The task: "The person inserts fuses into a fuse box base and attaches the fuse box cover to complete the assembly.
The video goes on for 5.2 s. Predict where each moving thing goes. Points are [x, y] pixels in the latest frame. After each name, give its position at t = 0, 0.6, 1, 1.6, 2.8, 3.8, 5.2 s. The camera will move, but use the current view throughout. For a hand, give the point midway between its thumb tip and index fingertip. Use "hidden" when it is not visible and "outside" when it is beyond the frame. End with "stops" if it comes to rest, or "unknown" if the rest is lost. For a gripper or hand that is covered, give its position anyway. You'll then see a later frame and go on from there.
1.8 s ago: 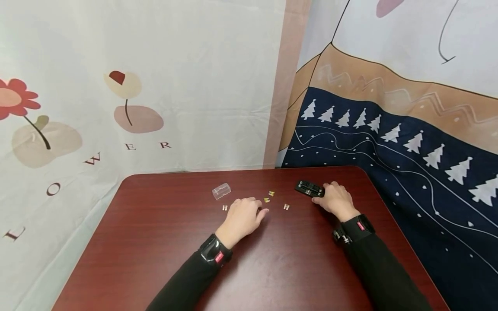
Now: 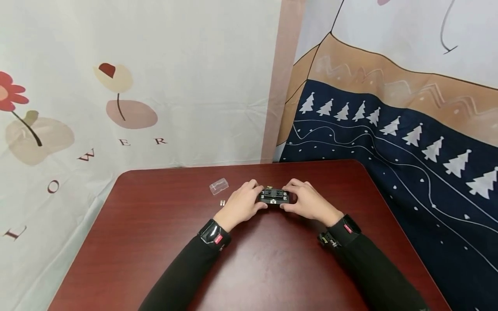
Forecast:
black fuse box base: [274, 196] [259, 208] [256, 216] stops
red blade fuse: [285, 202] [285, 202] [285, 202] [285, 202] [285, 202] [282, 201] [263, 208]
left hand: [267, 198] [251, 211] [249, 221] stops
right hand: [283, 200] [268, 211] [265, 221] [265, 222] [286, 195] [285, 201] [264, 208]

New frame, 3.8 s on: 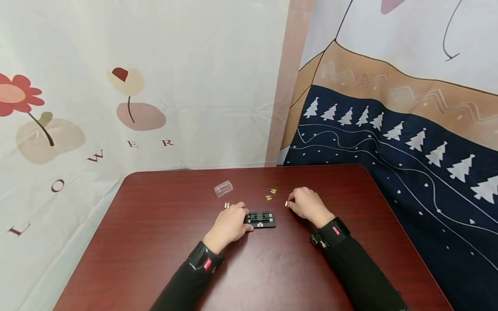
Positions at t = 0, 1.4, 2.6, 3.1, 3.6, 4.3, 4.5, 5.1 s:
red blade fuse: [286, 204] [267, 210] stops
right hand: [289, 204] [269, 210] [265, 214] [266, 215] [266, 215] [278, 201] [281, 196] [277, 190]

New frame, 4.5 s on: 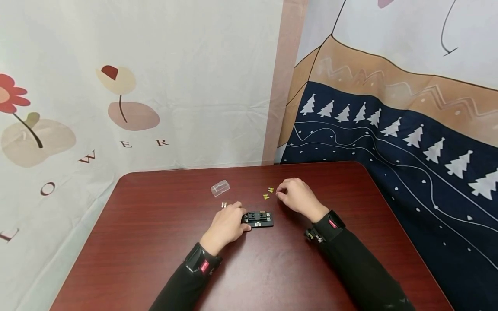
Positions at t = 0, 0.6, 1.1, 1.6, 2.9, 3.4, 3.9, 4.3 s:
yellow blade fuse: [271, 189] [270, 190] [270, 190] [271, 190] [270, 196] [265, 209] [262, 213] [262, 215]
right hand: [278, 195] [275, 189] [274, 191] [274, 190] [272, 199] [268, 211] [265, 216] [264, 217]

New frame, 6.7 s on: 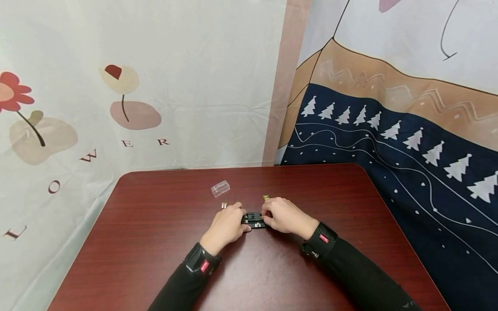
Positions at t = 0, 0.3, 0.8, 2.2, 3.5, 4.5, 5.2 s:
yellow blade fuse: [266, 197] [266, 197] [266, 197] [266, 197] [265, 198] [259, 201] [252, 213]
right hand: [264, 220] [264, 220] [264, 220] [270, 202] [266, 200] [260, 203] [255, 215]

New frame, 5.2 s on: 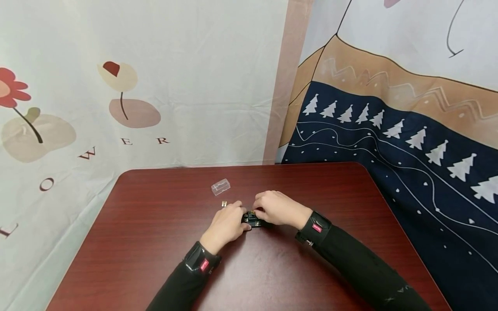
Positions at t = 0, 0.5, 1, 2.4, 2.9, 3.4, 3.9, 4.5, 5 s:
left hand: [250, 224] [250, 225] [250, 225] [250, 225] [250, 225] [250, 224] [250, 224] [249, 224] [233, 202]
right hand: [255, 214] [255, 217] [256, 219] [254, 221] [256, 212] [264, 216] [267, 223] stops

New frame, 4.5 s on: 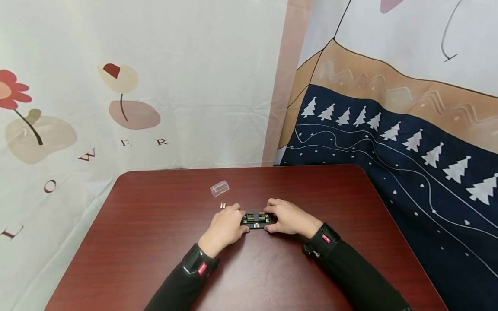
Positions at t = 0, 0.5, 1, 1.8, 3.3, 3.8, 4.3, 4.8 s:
red blade fuse: [223, 205] [224, 205] [225, 206] [226, 206] [241, 206] [251, 213] stops
left hand: [247, 225] [232, 203] [226, 205] [225, 206] [241, 207] [252, 213] stops

